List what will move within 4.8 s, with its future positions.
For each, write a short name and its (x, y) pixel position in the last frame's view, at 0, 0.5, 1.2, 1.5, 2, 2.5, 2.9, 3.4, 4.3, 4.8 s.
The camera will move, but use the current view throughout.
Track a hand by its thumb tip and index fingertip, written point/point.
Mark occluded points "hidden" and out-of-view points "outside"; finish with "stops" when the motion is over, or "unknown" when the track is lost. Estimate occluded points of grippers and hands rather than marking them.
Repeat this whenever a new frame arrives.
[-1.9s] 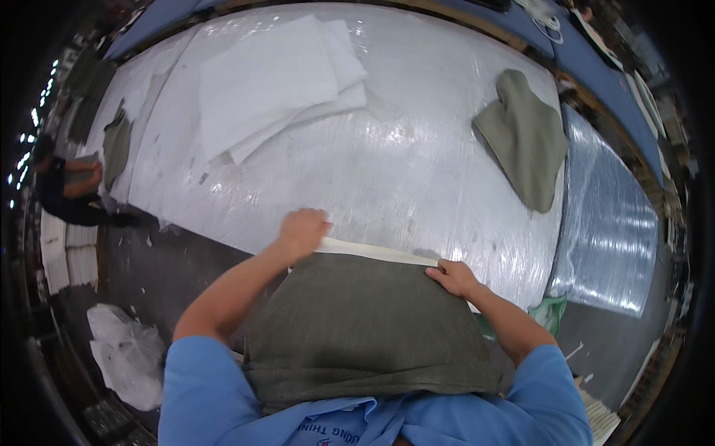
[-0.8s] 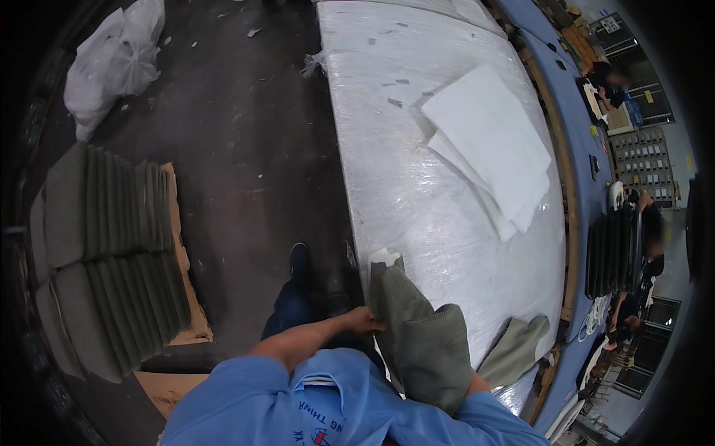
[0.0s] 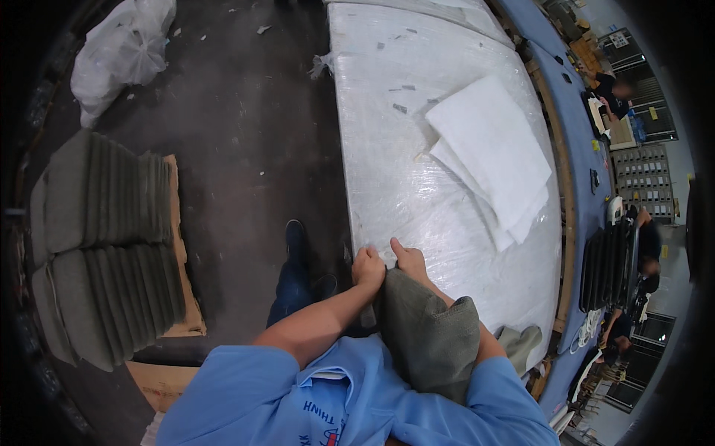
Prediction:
olive green cushion cover with foam insert: (429, 334) (418, 340) (399, 347) (384, 344) (345, 333) (338, 340) (345, 340) (335, 344) (384, 347) (391, 300)
left hand: (372, 245)/(370, 252) (371, 245)/(367, 248) (359, 260)/(357, 267) (348, 260)/(349, 267) (336, 295)/(350, 305) (311, 291)/(326, 302) (308, 280)/(323, 291) (305, 265)/(318, 278) (409, 257)/(406, 262) (421, 268)/(411, 258)
right hand: (393, 240)/(395, 263) (384, 246)/(387, 262) (392, 265)/(393, 286) (401, 273)/(393, 289) (396, 286)/(390, 299) (399, 317)/(389, 331) (406, 330)/(393, 341) (400, 342)/(389, 351) (416, 415)/(406, 400) (362, 403)/(362, 391)

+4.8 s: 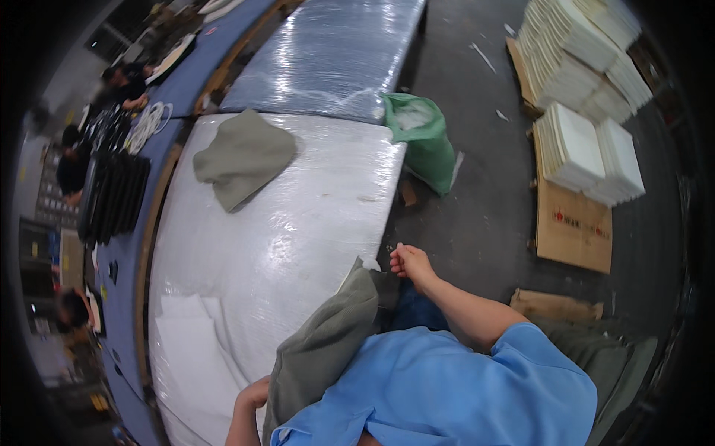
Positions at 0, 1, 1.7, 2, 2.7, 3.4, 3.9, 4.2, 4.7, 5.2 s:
olive green cushion cover with foam insert: (322, 348) (336, 334) (366, 334) (382, 349) (346, 348) (360, 343) (383, 334) (374, 348) (382, 331) (349, 279)
left hand: (290, 383)/(294, 377) (361, 255)/(361, 258) (369, 240)/(365, 242) (367, 241)/(365, 244) (358, 259)/(356, 273) (351, 272)/(349, 285) (340, 276)/(337, 282) (286, 379)/(287, 382) (356, 332)/(364, 325) (358, 305)/(362, 296)
right hand: (398, 242)/(391, 256) (393, 257)/(382, 271) (384, 255)/(387, 273) (388, 260)/(389, 276) (381, 257)/(376, 270) (389, 255)/(378, 266) (355, 265)/(356, 276) (343, 278)/(344, 275) (336, 283)/(343, 276) (326, 286)/(342, 270)

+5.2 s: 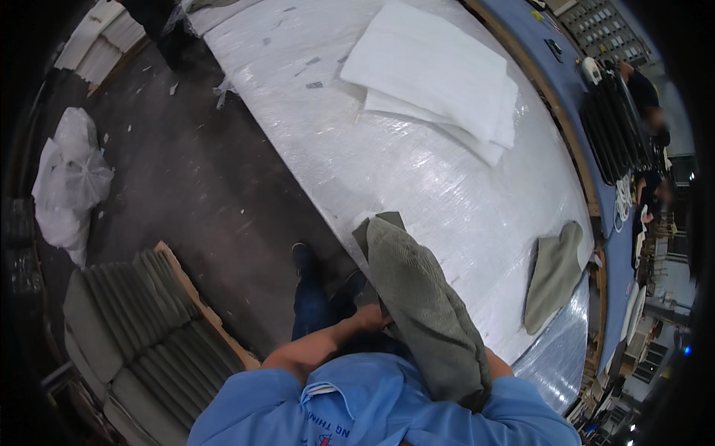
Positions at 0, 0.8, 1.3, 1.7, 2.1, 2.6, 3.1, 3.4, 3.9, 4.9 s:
olive green cushion cover with foam insert: (422, 314) (422, 305) (442, 294) (437, 294) (434, 294) (449, 300) (453, 290) (444, 303) (424, 325) (406, 340)
left hand: (399, 313)/(399, 314) (415, 301)/(418, 298) (390, 278)/(387, 278) (390, 277)/(386, 278) (396, 284)/(392, 281) (384, 291)/(384, 284) (351, 263)/(349, 262) (339, 256)/(341, 257) (332, 264)/(340, 264) (346, 263)/(341, 260)
right hand: (429, 285)/(428, 303) (437, 278)/(442, 292) (402, 237)/(407, 251) (398, 234)/(408, 249) (401, 236)/(411, 251) (387, 247)/(395, 253) (360, 241)/(377, 246) (355, 243)/(375, 247) (352, 245)/(367, 249) (394, 269)/(402, 272)

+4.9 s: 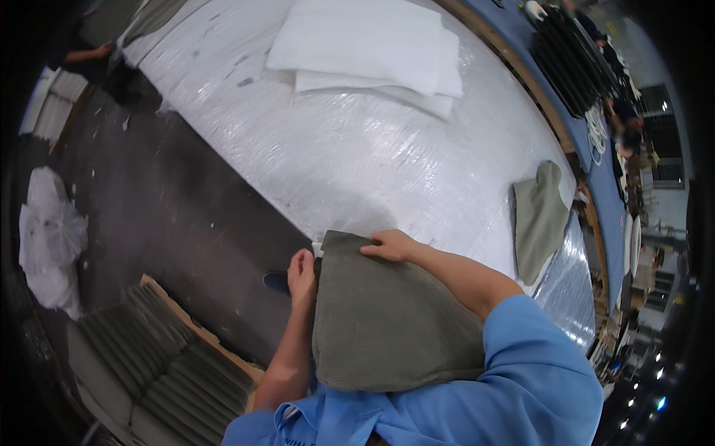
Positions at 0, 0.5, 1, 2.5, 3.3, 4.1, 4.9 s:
olive green cushion cover with foam insert: (391, 318) (370, 326) (364, 332) (362, 265) (366, 253) (335, 239) (286, 244)
left hand: (309, 251)/(306, 250) (327, 258)/(324, 245) (323, 257)/(318, 248) (376, 115)/(364, 133) (399, 291)/(395, 306) (369, 314)/(368, 308) (359, 319)/(361, 313)
right hand: (360, 246)/(372, 249) (376, 246)/(383, 250) (399, 255)/(404, 258) (412, 330)/(405, 322) (364, 296)/(361, 301) (343, 307)/(340, 291) (338, 286)/(328, 278)

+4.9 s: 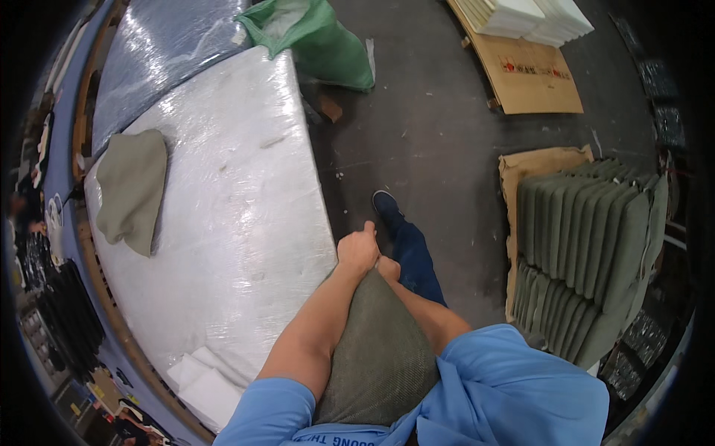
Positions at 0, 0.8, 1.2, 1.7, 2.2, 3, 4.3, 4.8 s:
olive green cushion cover with foam insert: (378, 351) (328, 351) (335, 352) (320, 341) (327, 343) (338, 346) (372, 340) (369, 344)
left hand: (370, 234)/(364, 234) (342, 259)/(332, 263) (334, 259)/(327, 265) (327, 256)/(319, 257) (322, 257)/(317, 253) (351, 246)/(338, 255) (308, 281)/(307, 288) (306, 298)/(302, 303)
right hand: (366, 254)/(369, 262) (370, 241)/(365, 253) (398, 315)/(375, 321) (334, 216)/(338, 238) (61, 107)/(78, 98) (387, 254)/(372, 266) (333, 261)/(344, 256) (336, 267)/(345, 261)

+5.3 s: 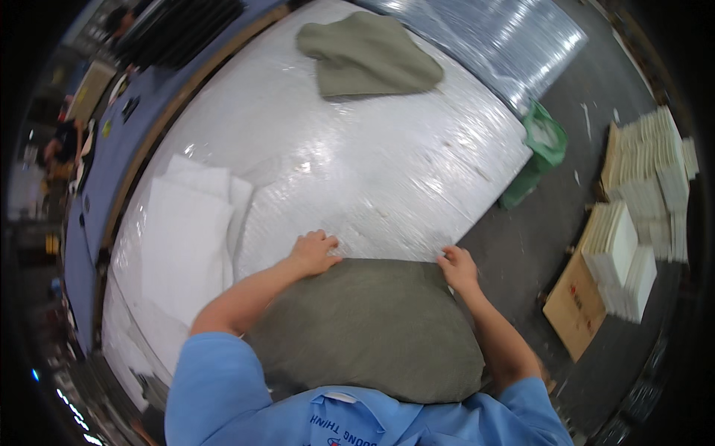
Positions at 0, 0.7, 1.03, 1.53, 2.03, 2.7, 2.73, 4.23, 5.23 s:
olive green cushion cover with foam insert: (369, 332) (393, 312) (397, 289) (404, 288) (403, 267) (395, 271) (394, 270) (433, 266) (453, 258)
left hand: (339, 254)/(333, 245) (326, 362)/(328, 350) (372, 360)/(370, 348) (405, 339)/(395, 327) (400, 303)/(396, 306) (408, 300)/(405, 302) (407, 300)/(404, 301) (388, 327)/(385, 306) (376, 309)/(384, 309)
right hand: (440, 256)/(444, 251) (414, 177)/(415, 200) (355, 174)/(369, 182) (359, 306)/(348, 303) (370, 333)/(370, 313) (391, 330)/(384, 314) (391, 329)/(384, 314) (386, 337)/(385, 320) (373, 290)/(369, 278)

